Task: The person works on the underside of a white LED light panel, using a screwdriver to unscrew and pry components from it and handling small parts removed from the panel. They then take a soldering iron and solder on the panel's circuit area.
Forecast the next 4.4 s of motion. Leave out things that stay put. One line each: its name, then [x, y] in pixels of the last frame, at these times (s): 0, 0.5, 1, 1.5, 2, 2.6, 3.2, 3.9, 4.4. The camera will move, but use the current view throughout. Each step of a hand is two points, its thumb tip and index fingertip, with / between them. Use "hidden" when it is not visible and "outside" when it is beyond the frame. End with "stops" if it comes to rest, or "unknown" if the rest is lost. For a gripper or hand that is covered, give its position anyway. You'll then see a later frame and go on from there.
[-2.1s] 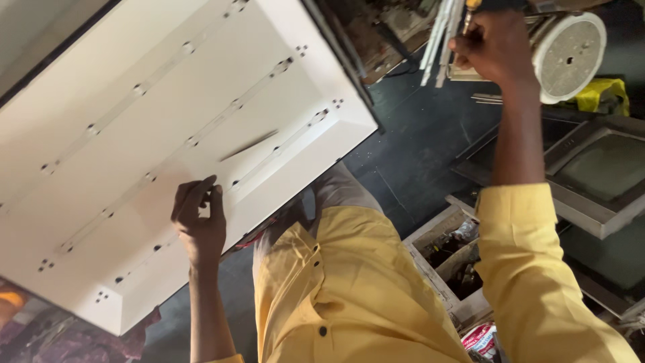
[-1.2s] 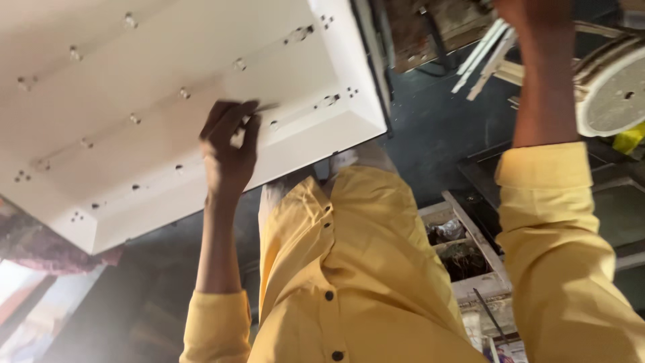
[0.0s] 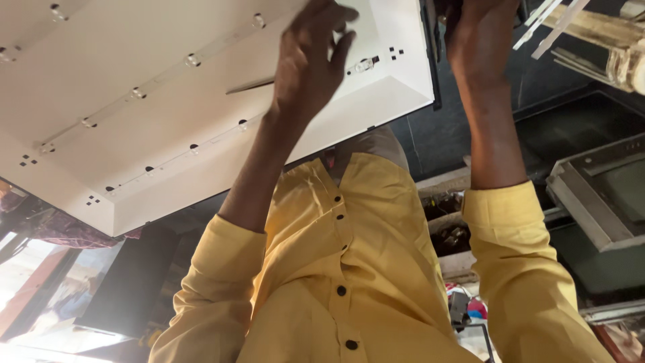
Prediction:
slim metal scalpel: hidden hidden hidden [455, 117] [447, 106] [432, 90] [422, 88] [389, 98] [382, 103]
left hand: [352, 34]/[351, 16] [372, 75]/[369, 67] [377, 70]/[374, 68] [376, 74]/[372, 68] [381, 76]/[374, 59] [381, 69]/[378, 67] [377, 67]/[374, 66] [366, 69]/[358, 73] [360, 72]/[356, 72]

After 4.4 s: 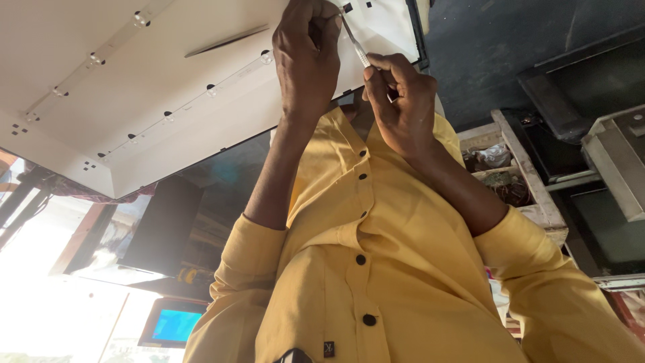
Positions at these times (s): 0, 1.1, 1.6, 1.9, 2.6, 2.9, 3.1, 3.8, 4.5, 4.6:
left hand: [335, 16]/[330, 17] [332, 20]/[327, 22] [327, 20]/[324, 25] [330, 21]/[323, 23] [330, 21]/[322, 27] [327, 22]/[324, 21] [324, 23]/[323, 21] [323, 22]/[317, 2] [322, 20]/[320, 14] [309, 18]/[306, 12]

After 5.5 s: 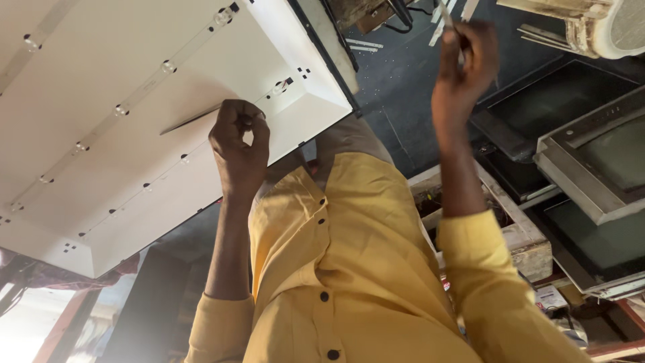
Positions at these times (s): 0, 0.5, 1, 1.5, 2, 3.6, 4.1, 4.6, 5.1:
short thin wire: hidden hidden [332, 132] hidden hidden [332, 89] [336, 86] hidden hidden
left hand: [259, 116]/[255, 115] [280, 110]/[272, 108] [331, 137]/[322, 133] [297, 93]/[285, 82] [296, 77]/[290, 79] [303, 84]/[303, 68] unknown

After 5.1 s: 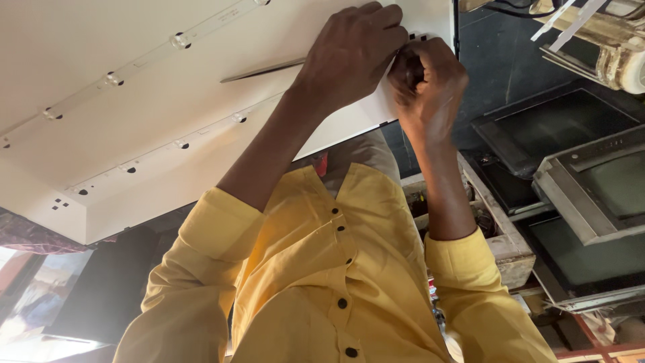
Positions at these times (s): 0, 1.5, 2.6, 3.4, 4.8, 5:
left hand: [398, 55]/[388, 50] [396, 56]/[393, 34] [392, 39]/[388, 35] [398, 36]/[395, 34] [397, 45]/[389, 38] [398, 43]/[394, 33]
right hand: [399, 64]/[406, 55] [399, 58]/[408, 45] [404, 80]/[412, 70] [410, 55]/[411, 50] [400, 54]/[409, 46] [399, 49]/[404, 42]

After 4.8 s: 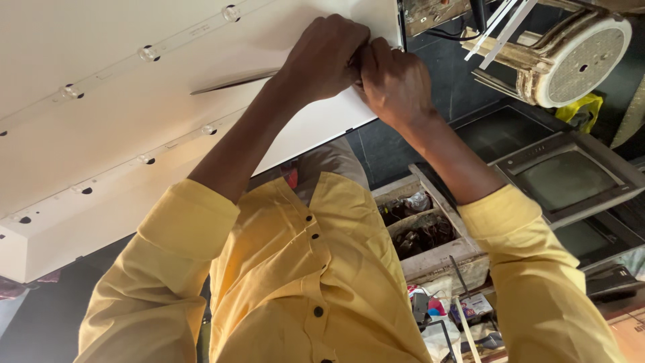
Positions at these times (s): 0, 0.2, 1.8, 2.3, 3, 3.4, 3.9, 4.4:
small round flux tin: hidden hidden hidden hidden [359, 105] [340, 119] [314, 94] [319, 72]
left hand: [356, 62]/[348, 55] [357, 60]/[352, 51] [337, 77]/[340, 65] [333, 73]/[335, 59] [335, 98]/[344, 93] [322, 113]/[342, 98] [296, 77]/[310, 72] [329, 94]/[315, 48]

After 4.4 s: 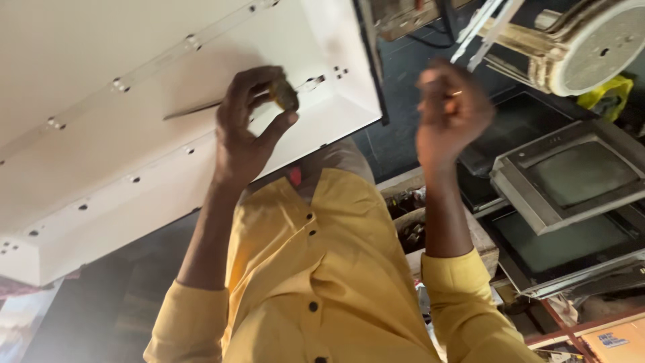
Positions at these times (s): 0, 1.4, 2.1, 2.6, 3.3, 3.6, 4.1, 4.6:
metal tweezers: [200, 109] [324, 107] [317, 148] [343, 131] [348, 106] [353, 106] [354, 105] [359, 103]
small round flux tin: [284, 96] [228, 122] [263, 133] [263, 125] [310, 134] [322, 134] [332, 130] [333, 131]
left hand: [297, 115]/[276, 74] [249, 129]/[195, 122] [267, 140]/[241, 133] [280, 139]/[236, 122] [317, 153]/[295, 96] [324, 152]/[306, 90] [331, 144]/[319, 82] [331, 146]/[318, 84]
right hand: [432, 75]/[435, 65] [314, 117]/[322, 109] [300, 128]/[301, 125] [333, 130]/[336, 124] [354, 103]/[360, 96] stops

